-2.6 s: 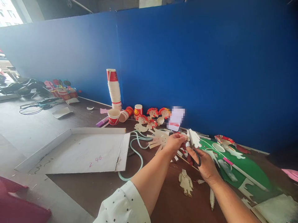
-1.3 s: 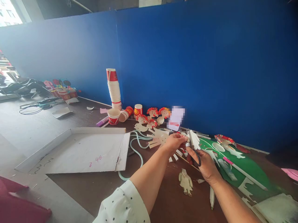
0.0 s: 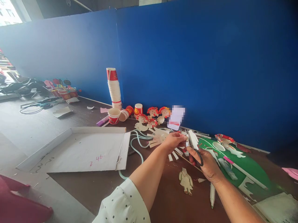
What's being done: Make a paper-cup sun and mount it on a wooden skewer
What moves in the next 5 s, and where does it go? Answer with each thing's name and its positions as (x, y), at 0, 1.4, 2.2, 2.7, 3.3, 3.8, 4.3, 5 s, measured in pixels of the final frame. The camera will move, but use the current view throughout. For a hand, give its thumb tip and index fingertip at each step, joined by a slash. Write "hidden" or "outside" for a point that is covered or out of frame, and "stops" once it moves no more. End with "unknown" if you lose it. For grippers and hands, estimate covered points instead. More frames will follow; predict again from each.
black-handled scissors: (196, 151) (196, 153) (209, 146) (209, 145) (206, 144) (211, 145) (215, 145) (210, 144)
white paper figure cutout: (193, 139) (193, 140) (192, 142) (198, 146) (197, 147) (199, 150) (202, 149) (197, 142)
left hand: (190, 136)/(186, 139) (189, 136)/(185, 139) (188, 139)/(187, 138) (193, 145)/(194, 142) (192, 145)/(190, 147) (197, 151)/(194, 150) (186, 139)/(186, 141) (195, 141)/(192, 144)
right hand: (188, 148)/(188, 156) (187, 150)/(186, 155) (198, 142)/(200, 138) (198, 145)/(202, 142) (195, 146)/(199, 141) (200, 143)/(204, 141) (205, 143)/(208, 140) (198, 144)/(202, 138)

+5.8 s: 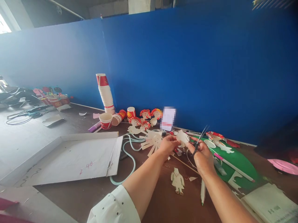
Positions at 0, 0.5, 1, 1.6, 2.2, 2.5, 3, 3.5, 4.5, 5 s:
black-handled scissors: (198, 142) (198, 141) (198, 142) (199, 144) (198, 144) (196, 144) (195, 145) (194, 145) (191, 144) (190, 149)
white paper figure cutout: (183, 139) (183, 138) (182, 139) (178, 135) (175, 132) (175, 130) (172, 129) (172, 129) (173, 131) (173, 131)
left hand: (183, 140)/(179, 141) (185, 141)/(180, 140) (185, 140)/(180, 142) (180, 136)/(176, 138) (177, 134)/(173, 134) (177, 135)/(173, 131) (173, 134)/(168, 128) (173, 134)/(168, 128) (175, 135)/(170, 132) (175, 135)/(171, 133)
right hand: (188, 141)/(191, 137) (186, 143)/(191, 137) (186, 143)/(190, 136) (188, 141)/(191, 138) (187, 142)/(189, 140) (186, 144)/(188, 140) (185, 146)/(187, 141) (185, 146)/(186, 141) (185, 148)/(186, 143) (190, 151)/(193, 150)

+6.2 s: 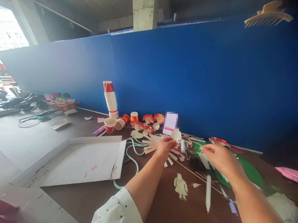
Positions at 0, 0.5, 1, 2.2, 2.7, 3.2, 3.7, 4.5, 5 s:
white paper figure cutout: (176, 136) (183, 140) (181, 157) (185, 165) (186, 172) (188, 179) (189, 177) (186, 179) (187, 180)
white marker with green end: (209, 193) (209, 193) (221, 196) (242, 187) (233, 182) (229, 181) (226, 177) (213, 171) (208, 166)
left hand: (178, 139)/(173, 138) (184, 142)/(179, 142) (181, 164)/(178, 161) (180, 169)/(179, 168) (180, 176)/(181, 172) (183, 180)/(181, 171) (196, 207)/(192, 206) (184, 212)/(187, 196) (189, 209)/(189, 199)
right hand: (202, 148)/(202, 150) (206, 168)/(213, 176) (207, 176)/(208, 167) (217, 171)/(215, 167) (207, 173)/(210, 164) (205, 174)/(205, 167) (204, 173)/(202, 168) (198, 175)/(195, 169) (199, 176)/(196, 170)

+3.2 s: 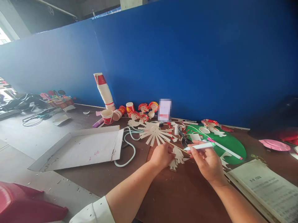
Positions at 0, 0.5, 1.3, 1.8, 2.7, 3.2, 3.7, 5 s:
white marker with green end: (199, 146) (198, 146) (193, 147) (194, 148) (197, 149) (195, 150) (195, 149) (187, 146)
left hand: (174, 156)/(173, 149) (182, 174)/(180, 173) (174, 179)/(178, 168) (178, 176)/(179, 170) (177, 175)/(180, 163) (178, 171)/(180, 164) (177, 171)/(179, 164) (179, 172)/(178, 166)
right hand: (191, 149)/(192, 143) (190, 148)/(190, 144) (186, 150)/(184, 146) (187, 152)/(186, 147) (190, 151)/(188, 146) (189, 152)/(186, 146) (187, 151)/(184, 146) (179, 147)/(178, 147)

